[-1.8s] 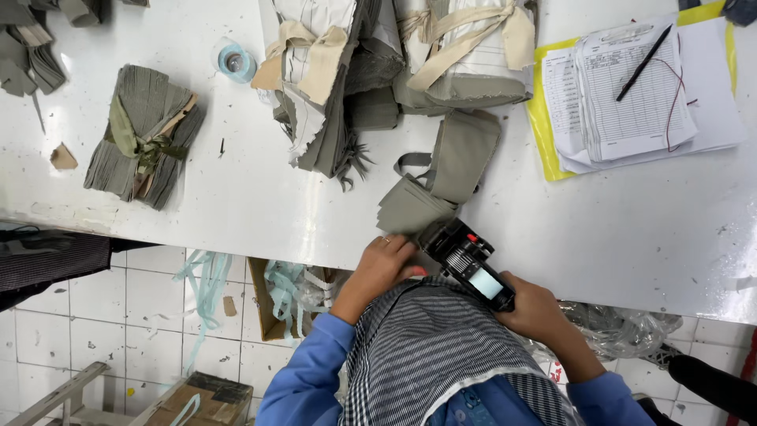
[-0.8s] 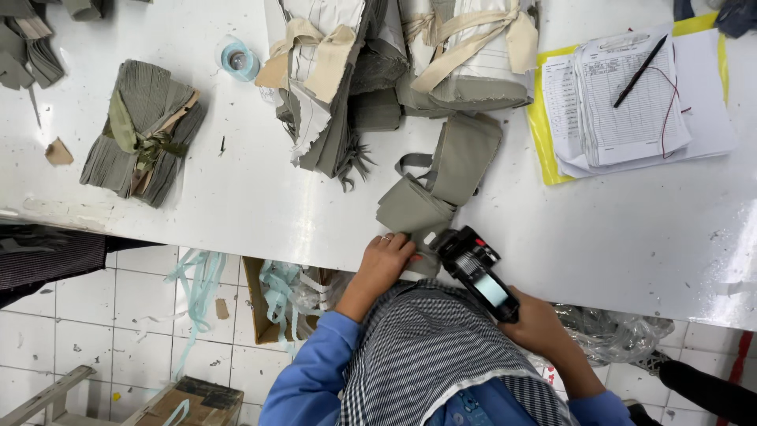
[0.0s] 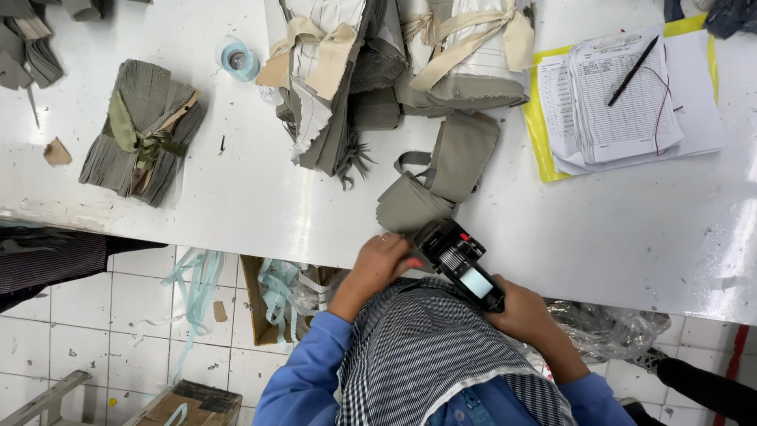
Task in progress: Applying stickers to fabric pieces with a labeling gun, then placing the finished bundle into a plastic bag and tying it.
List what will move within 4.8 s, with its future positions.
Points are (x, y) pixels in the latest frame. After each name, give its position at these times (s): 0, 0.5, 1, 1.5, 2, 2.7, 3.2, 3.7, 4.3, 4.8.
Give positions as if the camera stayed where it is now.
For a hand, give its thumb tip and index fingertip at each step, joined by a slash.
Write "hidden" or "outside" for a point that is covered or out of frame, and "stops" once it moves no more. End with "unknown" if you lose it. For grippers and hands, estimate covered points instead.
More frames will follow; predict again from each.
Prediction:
black labeling gun with light blue label roll: (460, 263) (463, 265) (469, 267) (473, 267) (497, 273) (449, 253) (525, 252) (536, 245) (543, 241) (570, 207)
stack of long grey fabric pieces: (438, 189) (436, 190) (436, 190) (436, 190) (434, 189) (431, 181) (436, 177) (452, 180) (466, 176) (455, 182)
left hand: (422, 270)/(408, 259) (424, 277)/(408, 254) (416, 268)/(408, 257) (383, 225)/(378, 219) (411, 251)/(404, 248) (388, 217)/(369, 200) (422, 207)/(373, 170) (446, 199)/(464, 162) (452, 203)/(465, 174) (404, 247)/(419, 237)
right hand: (487, 318)/(486, 298) (492, 321)/(492, 302) (497, 328)/(493, 305) (493, 322)/(494, 296) (522, 337)/(523, 323) (467, 305)/(472, 281) (522, 309)/(540, 309) (530, 306)/(541, 306) (533, 299)/(550, 293) (485, 154)/(497, 140)

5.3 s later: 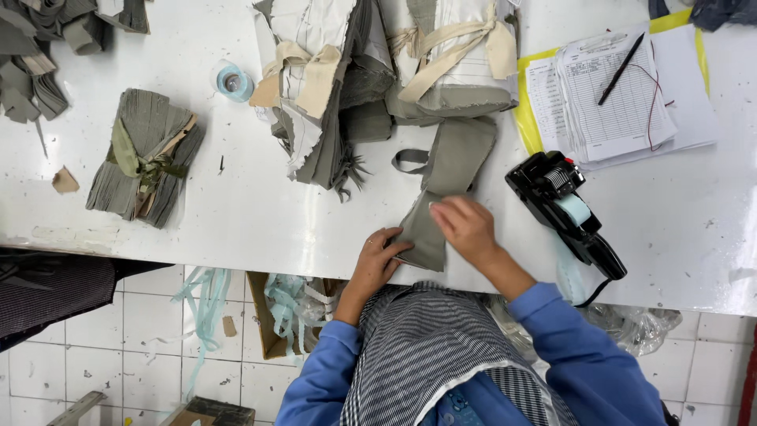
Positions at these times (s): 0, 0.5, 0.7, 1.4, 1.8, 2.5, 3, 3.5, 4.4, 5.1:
black labeling gun with light blue label roll: (563, 208) (563, 208) (563, 208) (563, 208) (563, 208) (509, 274) (461, 275) (464, 276) (490, 286) (488, 277)
stack of long grey fabric pieces: (440, 194) (447, 195) (450, 192) (452, 187) (440, 209) (437, 211) (433, 212) stops
left hand: (405, 263)/(412, 251) (431, 250)/(433, 239) (420, 207)/(401, 179) (444, 232)/(439, 205) (435, 259)/(427, 235) (400, 261)/(395, 263) (418, 282)/(408, 274) (417, 285)/(407, 275) (395, 255)/(397, 258) (383, 245)/(380, 243)
right hand: (431, 216)/(433, 213) (449, 269)/(447, 227) (452, 205)/(458, 194) (477, 148)/(506, 126) (464, 192)/(472, 164) (511, 345)/(526, 329) (484, 334)/(493, 308) (487, 336)/(494, 310) (513, 350)/(511, 313) (507, 341)/(509, 310)

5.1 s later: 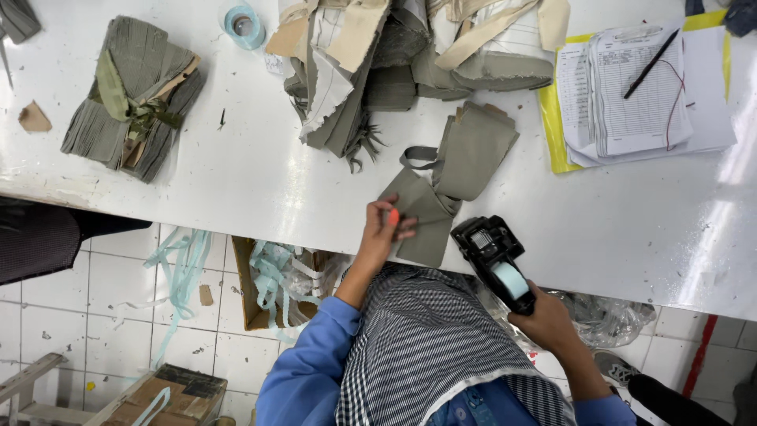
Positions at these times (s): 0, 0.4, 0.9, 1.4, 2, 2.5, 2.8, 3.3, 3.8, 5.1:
black labeling gun with light blue label roll: (494, 260) (486, 270) (463, 258) (461, 255) (487, 265) (486, 269) (481, 258) (490, 273) (476, 268) (470, 262)
left hand: (397, 218)/(393, 216) (428, 260)/(417, 245) (425, 269)/(412, 244) (389, 209)/(384, 199) (396, 211)/(394, 210) (414, 242)/(407, 241) (388, 209)/(385, 209) (416, 246)/(407, 245) (419, 246)/(408, 246) (416, 242)/(412, 239)
right hand: (512, 324)/(514, 294) (514, 334)/(505, 293) (487, 314)/(491, 294) (482, 307)/(485, 289) (506, 327)/(508, 300) (511, 331)/(509, 305) (502, 317)/(505, 295) (513, 335)/(512, 303) (503, 327)/(495, 294) (488, 317)/(494, 295)

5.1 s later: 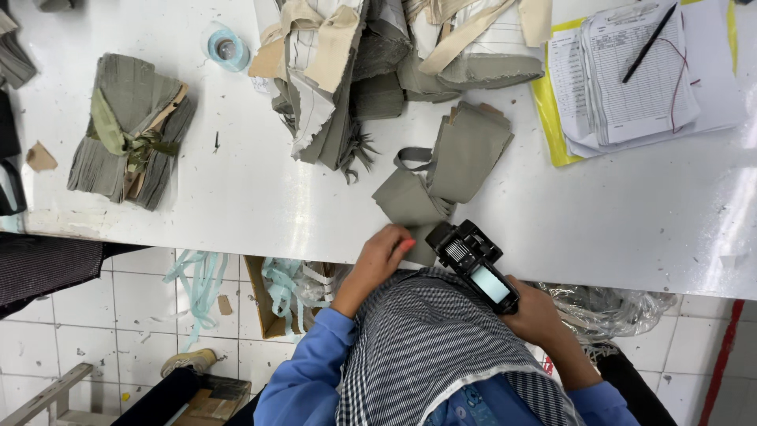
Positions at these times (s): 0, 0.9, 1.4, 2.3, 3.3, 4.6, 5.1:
black labeling gun with light blue label roll: (473, 264) (492, 272) (493, 272) (568, 229) (607, 182) stops
stack of long grey fabric pieces: (442, 185) (442, 185) (441, 186) (452, 184) (461, 190) (494, 96) (422, 5)
left hand: (415, 249)/(412, 246) (418, 254)/(417, 255) (411, 248)/(414, 253) (421, 234)/(403, 236) (409, 177)/(435, 162) (465, 239)/(416, 158) (370, 282)/(361, 261)
right hand: (495, 319)/(500, 295) (517, 333)/(512, 290) (503, 333)/(512, 304) (571, 288)/(582, 275) (542, 196)/(518, 200) (519, 146)/(513, 89) (433, 35)/outside

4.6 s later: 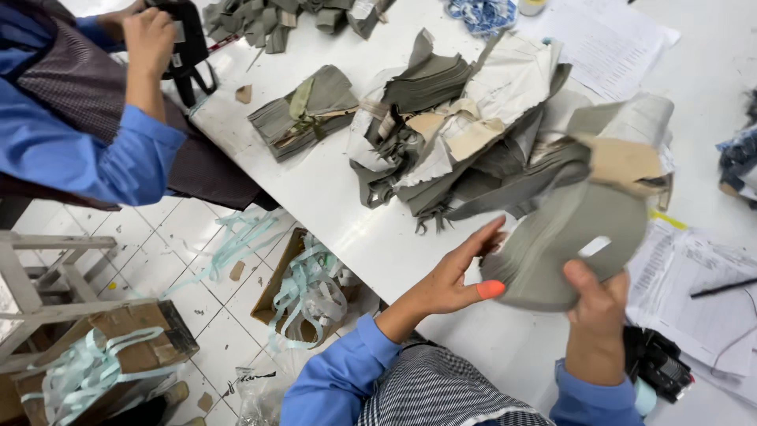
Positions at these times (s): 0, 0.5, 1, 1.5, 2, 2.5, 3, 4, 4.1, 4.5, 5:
stack of long grey fabric pieces: (574, 237) (554, 156) (552, 162) stops
bundle of short grey fabric pieces with tan card: (304, 112) (304, 112) (304, 112) (312, 129) (325, 214) (431, 292) (478, 312) (486, 315) (486, 315) (483, 311) (477, 305)
olive green fabric tie strip: (305, 118) (305, 118) (305, 118) (306, 130) (316, 215) (431, 303) (502, 336) (561, 337) (557, 322) (514, 275) (514, 275)
left hand: (504, 292)/(501, 226) (399, 304)/(401, 288) (359, 275)/(361, 257) (297, 128)/(268, 98) (317, 224)/(300, 218) (424, 330)/(408, 286) (493, 363)/(484, 315) (378, 266)/(383, 272) (355, 262)/(343, 255) (465, 325)/(444, 292) (463, 308)/(446, 277)
right hand: (574, 270)/(590, 234) (552, 174)/(574, 154) (426, 255)/(435, 235) (429, 240)/(427, 229) (338, 251)/(354, 232) (442, 346)/(467, 306) (504, 342)/(508, 350) (641, 361)/(661, 352) (565, 355)/(578, 341) (502, 342)/(510, 340) (467, 326)/(480, 305)

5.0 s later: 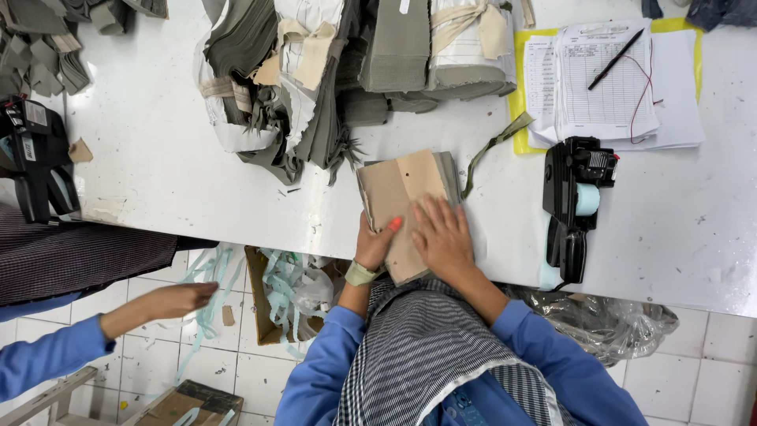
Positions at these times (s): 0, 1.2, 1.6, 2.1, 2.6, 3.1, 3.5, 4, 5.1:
black labeling gun with light blue label roll: (575, 205) (575, 205) (575, 205) (575, 205) (575, 205) (575, 205) (575, 205) (545, 275) (502, 300)
bundle of short grey fabric pieces with tan card: (410, 213) (404, 218) (403, 211) (437, 227) (430, 213) (429, 230) (426, 224) (442, 228) (436, 236)
left hand: (402, 224)/(376, 206) (335, 200)/(357, 197) (383, 206)/(361, 180) (448, 259)/(455, 236) (473, 266)/(459, 237) (435, 256)/(400, 216) (390, 243)/(356, 213) (480, 248)/(485, 207) (514, 319)/(502, 315)
right hand: (414, 237)/(414, 211) (412, 269)/(397, 251) (417, 256)/(415, 228) (455, 263)/(454, 246) (449, 201)/(438, 182) (440, 198)/(430, 176) (582, 228)/(626, 208) (524, 321)/(533, 306) (488, 328)/(503, 312)

